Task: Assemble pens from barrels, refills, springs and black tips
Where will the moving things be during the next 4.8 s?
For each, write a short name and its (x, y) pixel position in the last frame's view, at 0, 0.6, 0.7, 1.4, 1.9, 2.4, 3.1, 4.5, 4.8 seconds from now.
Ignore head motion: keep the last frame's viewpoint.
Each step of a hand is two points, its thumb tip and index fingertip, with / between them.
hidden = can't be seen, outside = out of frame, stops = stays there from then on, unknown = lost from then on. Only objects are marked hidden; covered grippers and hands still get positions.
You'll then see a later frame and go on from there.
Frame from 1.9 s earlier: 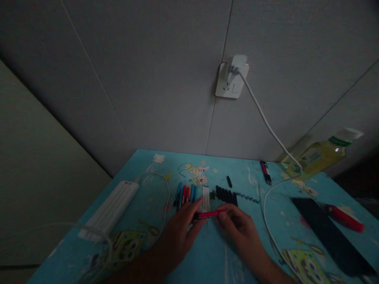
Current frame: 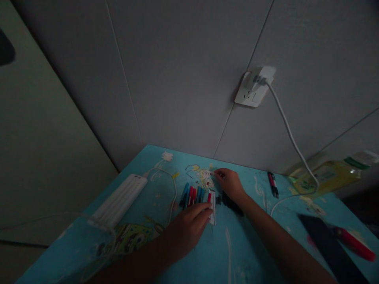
red pen with black grip: (272, 184) (272, 184) (272, 184) (272, 184) (276, 182) (272, 177) (226, 220) (224, 226) (223, 227)
left hand: (206, 220)/(216, 212) (202, 219)/(211, 218) (200, 217)/(211, 216) (200, 214)/(207, 212) (201, 211)/(204, 207) (210, 224)/(221, 215) (208, 226)/(215, 218) (207, 229)/(209, 226) (208, 231)/(210, 226)
right hand: (216, 173)/(214, 174) (232, 176)/(225, 171) (244, 180)/(237, 174) (269, 192)/(273, 188) (270, 191)/(275, 191) (280, 188)/(278, 184) (223, 225)/(215, 227) (220, 234)/(213, 226) (219, 229)/(217, 236)

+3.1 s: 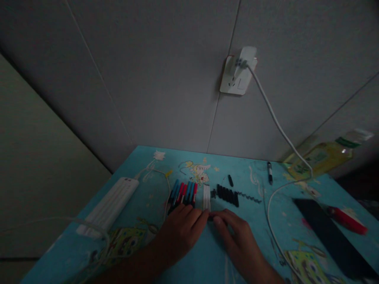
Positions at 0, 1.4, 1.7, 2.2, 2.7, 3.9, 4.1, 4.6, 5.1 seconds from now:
red pen with black grip: (210, 216) (211, 222) (211, 223) (211, 224) (208, 219) (209, 221) (213, 226) (210, 227) (210, 227)
left hand: (202, 221)/(209, 212) (202, 224)/(204, 221) (203, 226)/(205, 220) (204, 226)/(206, 220) (203, 223)/(206, 215) (203, 225)/(207, 216) (204, 228)/(209, 222) (205, 228)/(205, 226) (205, 228)/(204, 226)
right hand: (216, 219)/(209, 221) (213, 228)/(206, 221) (213, 223)/(212, 230) (215, 219)/(215, 234) (231, 207)/(225, 204) (245, 207)/(239, 199) (214, 233)/(210, 229) (216, 225)/(214, 234) (215, 230)/(209, 228)

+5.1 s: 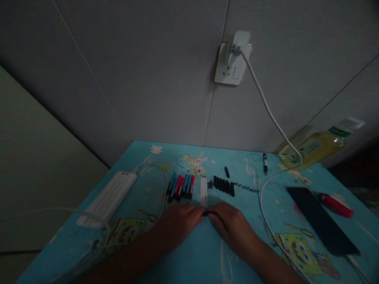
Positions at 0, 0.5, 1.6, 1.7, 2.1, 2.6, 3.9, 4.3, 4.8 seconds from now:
black pen front section: hidden (210, 212) (214, 201) (217, 198) (234, 181) (232, 168) (229, 170) stops
white pen refill: hidden hidden (206, 203) (206, 200) (205, 198) (204, 199) (203, 194) (198, 195) (215, 191)
left hand: (202, 216)/(201, 214) (201, 216)/(203, 212) (198, 208)/(204, 203) (195, 206)/(201, 202) (194, 205)/(199, 201) (194, 204)/(200, 200) (192, 202)/(197, 198) (194, 202)/(199, 200) (199, 209)/(203, 204)
right hand: (211, 217)/(205, 216) (211, 215)/(209, 212) (221, 205)/(215, 201) (225, 202)/(220, 196) (238, 187)/(236, 178) (235, 170)/(233, 170) (215, 187)/(218, 188) (206, 208)/(198, 198) (221, 193)/(216, 187)

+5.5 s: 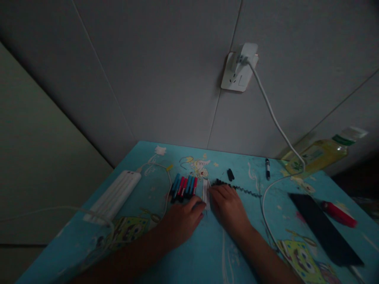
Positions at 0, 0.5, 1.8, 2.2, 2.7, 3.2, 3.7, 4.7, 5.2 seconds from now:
right hand: (213, 197)/(207, 190) (215, 202)/(211, 201) (210, 205)/(205, 200) (209, 205)/(205, 202) (208, 206)/(205, 203) (207, 208)/(204, 202) stops

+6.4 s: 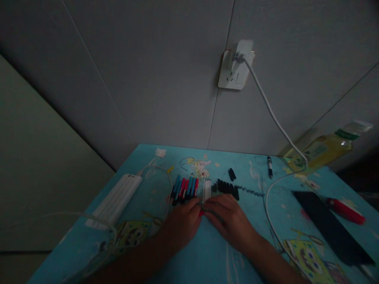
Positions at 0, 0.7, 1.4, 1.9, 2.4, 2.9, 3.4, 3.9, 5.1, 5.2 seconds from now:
red pen with black grip: (202, 211) (203, 200) (194, 195) (201, 189) (199, 188) (199, 186) (198, 187) stops
blue and black pen: (270, 167) (270, 167) (270, 167) (270, 167) (270, 167) (270, 167) (270, 167) (269, 160) (215, 213) (217, 215)
left hand: (198, 212)/(203, 208) (196, 196)/(197, 191) (189, 193)/(185, 186) (198, 203)/(203, 198) (198, 206)/(203, 201) (197, 206)/(203, 201) (198, 205)/(203, 202) (199, 207)/(204, 205) (207, 216)/(212, 210) (207, 218)/(211, 212)
right hand: (208, 214)/(202, 207) (211, 204)/(209, 204) (205, 211)/(202, 210) (210, 204)/(205, 204) (219, 195)/(218, 194) (213, 175)/(212, 173) (221, 162)/(221, 162) (270, 168)/(268, 169) (221, 215)/(218, 224) (223, 215)/(224, 231)

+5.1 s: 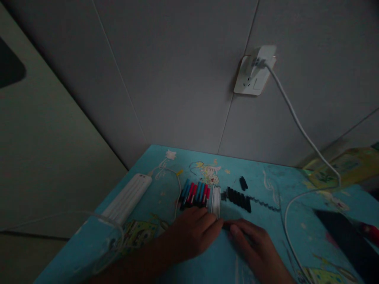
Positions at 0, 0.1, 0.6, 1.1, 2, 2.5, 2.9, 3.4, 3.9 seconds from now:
blue and black pen: (226, 226) (227, 228) (223, 233) (223, 230) (223, 231) (222, 226) (222, 226) (223, 238) (224, 230)
left hand: (217, 228)/(223, 221) (217, 230)/(221, 223) (218, 238)/(213, 235) (215, 235)/(213, 232) (213, 235)/(219, 230) (213, 231)/(217, 227) (213, 229)/(216, 226) (218, 240)/(215, 241) (217, 234)/(215, 230)
right hand: (232, 228)/(228, 237) (234, 228)/(235, 246) (232, 235)/(236, 250) (233, 234)/(229, 235) (239, 233)/(231, 232) (264, 211)/(256, 207) (260, 211)/(252, 203) (228, 238)/(227, 247) (232, 236)/(226, 228)

